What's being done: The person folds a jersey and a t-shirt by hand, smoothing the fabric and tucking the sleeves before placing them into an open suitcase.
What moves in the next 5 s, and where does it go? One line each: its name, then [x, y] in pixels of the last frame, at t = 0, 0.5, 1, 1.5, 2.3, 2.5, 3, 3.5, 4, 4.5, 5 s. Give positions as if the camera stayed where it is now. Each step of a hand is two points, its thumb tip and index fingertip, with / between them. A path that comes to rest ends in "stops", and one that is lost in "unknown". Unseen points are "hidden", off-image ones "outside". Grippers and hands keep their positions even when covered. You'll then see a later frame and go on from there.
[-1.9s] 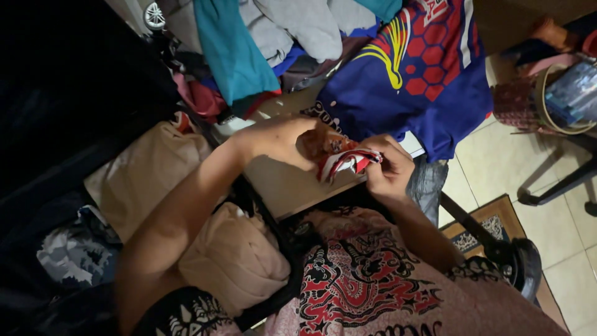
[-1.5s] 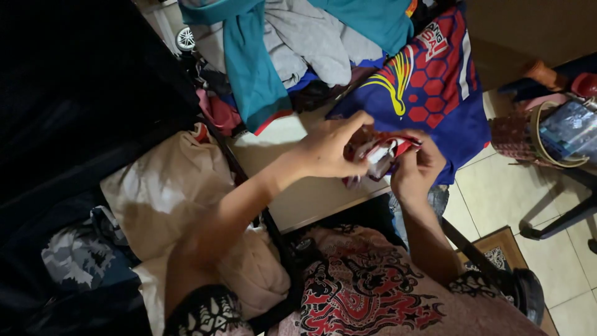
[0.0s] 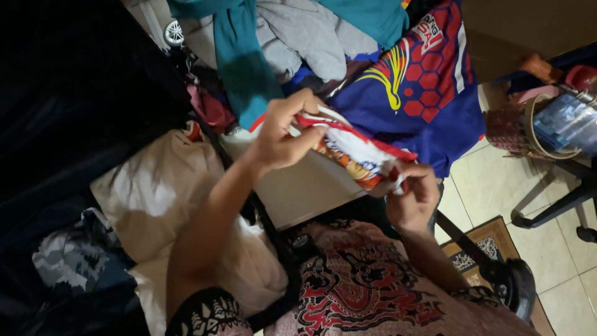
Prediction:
blue, red and white printed jersey: [406, 107] [361, 127] [361, 128] [369, 123] [382, 125] [388, 121] [380, 129] [380, 132] [382, 127] [383, 118] [380, 121]
left hand: [323, 127]/[310, 120] [246, 129]/[255, 111] [282, 102]/[288, 96] [324, 92]/[327, 91] [345, 88]/[344, 81] [345, 91]/[345, 85] [340, 113]/[337, 101] [347, 108]/[352, 93] [363, 141]/[380, 126] stops
right hand: [399, 182]/[400, 176] [315, 204]/[311, 195] [317, 208]/[315, 204] [352, 165]/[371, 156] [384, 153]/[398, 138] [386, 157]/[404, 138] [383, 168]/[396, 138] [410, 165]/[422, 151] [429, 167]/[448, 162] [441, 160]/[426, 156] [438, 167]/[418, 159]

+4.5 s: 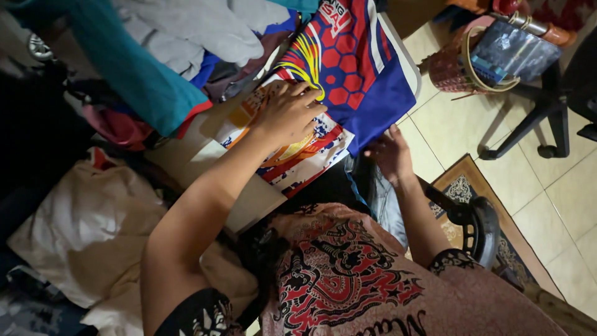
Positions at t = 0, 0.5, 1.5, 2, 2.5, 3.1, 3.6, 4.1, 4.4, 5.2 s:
blue, red and white printed jersey: [328, 98] [326, 102] [327, 95] [320, 98] [322, 92] [327, 92] [322, 88] [323, 89] [314, 79] [321, 84]
left hand: [312, 125]/[323, 110] [313, 123]/[324, 108] [315, 127]/[323, 115] [315, 131]/[323, 106] [322, 130]/[329, 123] [288, 111]/[290, 96] [288, 69]/[283, 50] [276, 83]/[270, 70] [259, 78]/[259, 76] [259, 115]/[257, 102]
right hand: [394, 127]/[380, 125] [392, 134]/[373, 130] [373, 79]/[385, 52] [343, 109]/[339, 96] [332, 110]/[327, 93] [328, 144]/[336, 132] [351, 113]/[354, 100] [348, 108]/[354, 84] [333, 119]/[330, 99] [283, 198]/[293, 168]

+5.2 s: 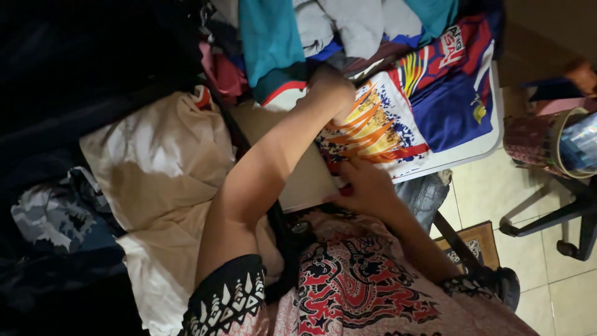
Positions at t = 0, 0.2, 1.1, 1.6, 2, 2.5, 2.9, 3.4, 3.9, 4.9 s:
blue, red and white printed jersey: [406, 112] [406, 113] [432, 119] [454, 123] [470, 121] [467, 120] [457, 117] [439, 120] [395, 136] [415, 140]
left hand: [331, 115]/[333, 102] [325, 121]/[328, 110] [331, 127]/[341, 108] [345, 112]/[362, 110] [369, 107]/[379, 104] [385, 107]/[391, 95] [400, 95]/[403, 79] [403, 80]/[400, 77] [411, 82]/[405, 74] [388, 125]/[402, 77]
right hand: [327, 199]/[346, 176] [326, 201]/[346, 183] [339, 197]/[346, 177] [367, 191]/[364, 169] [396, 190]/[399, 188] [423, 175]/[439, 160] [446, 171]/[454, 164] [438, 173]/[433, 168] [425, 175]/[419, 175] [404, 166]/[409, 181]

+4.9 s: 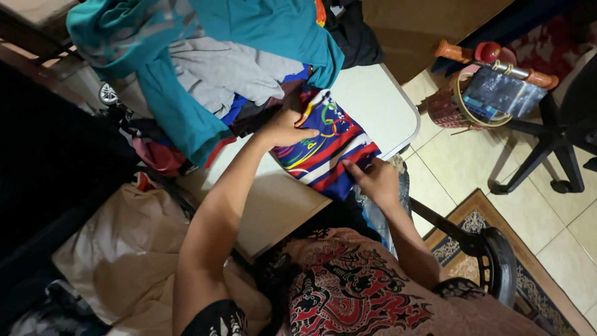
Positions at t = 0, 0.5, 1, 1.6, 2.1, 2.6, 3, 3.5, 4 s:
blue, red and white printed jersey: [328, 145] [298, 137] [143, 206] [47, 329] outside outside outside outside outside
left hand: [317, 135]/[308, 91] [266, 153]/[262, 146] [77, 310]/[62, 301] outside outside outside outside/[80, 332] [181, 201]/[167, 210] [282, 141]/[274, 142]
right hand: [347, 164]/[360, 174] [335, 149]/[334, 141] [176, 227]/[159, 189] outside outside outside [185, 266]/[161, 264] [310, 169]/[308, 150] [311, 163]/[309, 146]

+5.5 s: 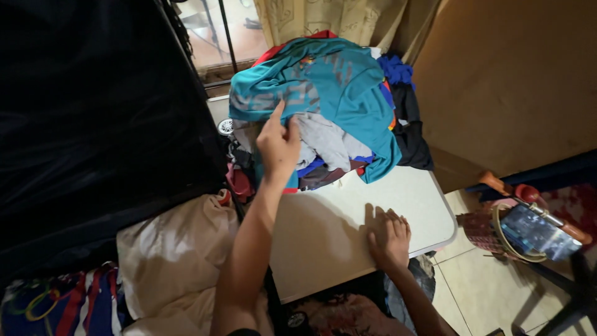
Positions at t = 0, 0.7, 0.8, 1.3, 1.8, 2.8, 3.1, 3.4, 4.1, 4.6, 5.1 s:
teal shirt with red trim: [317, 89] [317, 100] [317, 102] [318, 107] [338, 140] [379, 167] [373, 167] [355, 187] [323, 215] [330, 213] [356, 219]
left hand: [294, 120]/[281, 103] [306, 126]/[310, 120] [314, 131]/[318, 126] [345, 165]/[355, 156] [366, 202]/[374, 201] [360, 187]/[366, 172] [353, 176]/[358, 159] [343, 180]/[356, 169] [350, 182]/[354, 179] [356, 188]/[355, 178] [358, 211]/[345, 199]
right hand: [371, 233]/[382, 212] [372, 235]/[381, 216] [372, 235]/[380, 216] [373, 234]/[382, 215] [375, 238]/[394, 210] [365, 217]/[364, 201] [368, 217]/[367, 202] [357, 222]/[353, 219] [351, 222]/[369, 184] [369, 216]/[371, 200] [421, 200]/[416, 199]

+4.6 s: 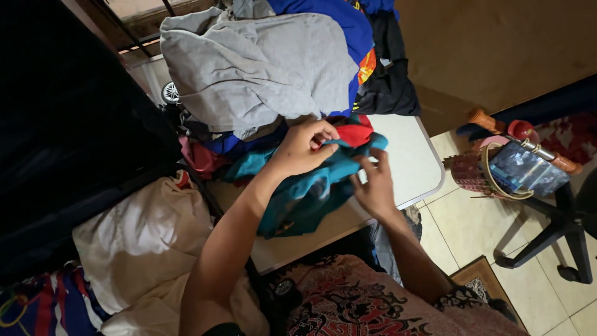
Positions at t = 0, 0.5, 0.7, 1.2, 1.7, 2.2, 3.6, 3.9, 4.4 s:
teal shirt with red trim: [312, 177] [340, 181] [336, 178] [332, 178] [322, 178] [350, 160] [364, 157] [375, 155] [372, 144]
light grey garment: [257, 70] [257, 70] [257, 70] [257, 70] [257, 70] [257, 82] [244, 88] stops
left hand: [337, 149]/[336, 138] [342, 173]/[327, 162] [340, 166]/[328, 158] [350, 159]/[352, 147] [333, 144]/[340, 140] [285, 107]/[323, 95] [352, 168]/[351, 142] [361, 169]/[359, 156] [339, 124]/[345, 122]
right hand: [353, 175]/[355, 159] [407, 154]/[403, 153] [399, 154]/[397, 149] [350, 182]/[379, 133] [352, 170]/[352, 151] [390, 157]/[397, 141] [402, 148]/[407, 136] [429, 150]/[435, 138] [439, 155]/[449, 139]

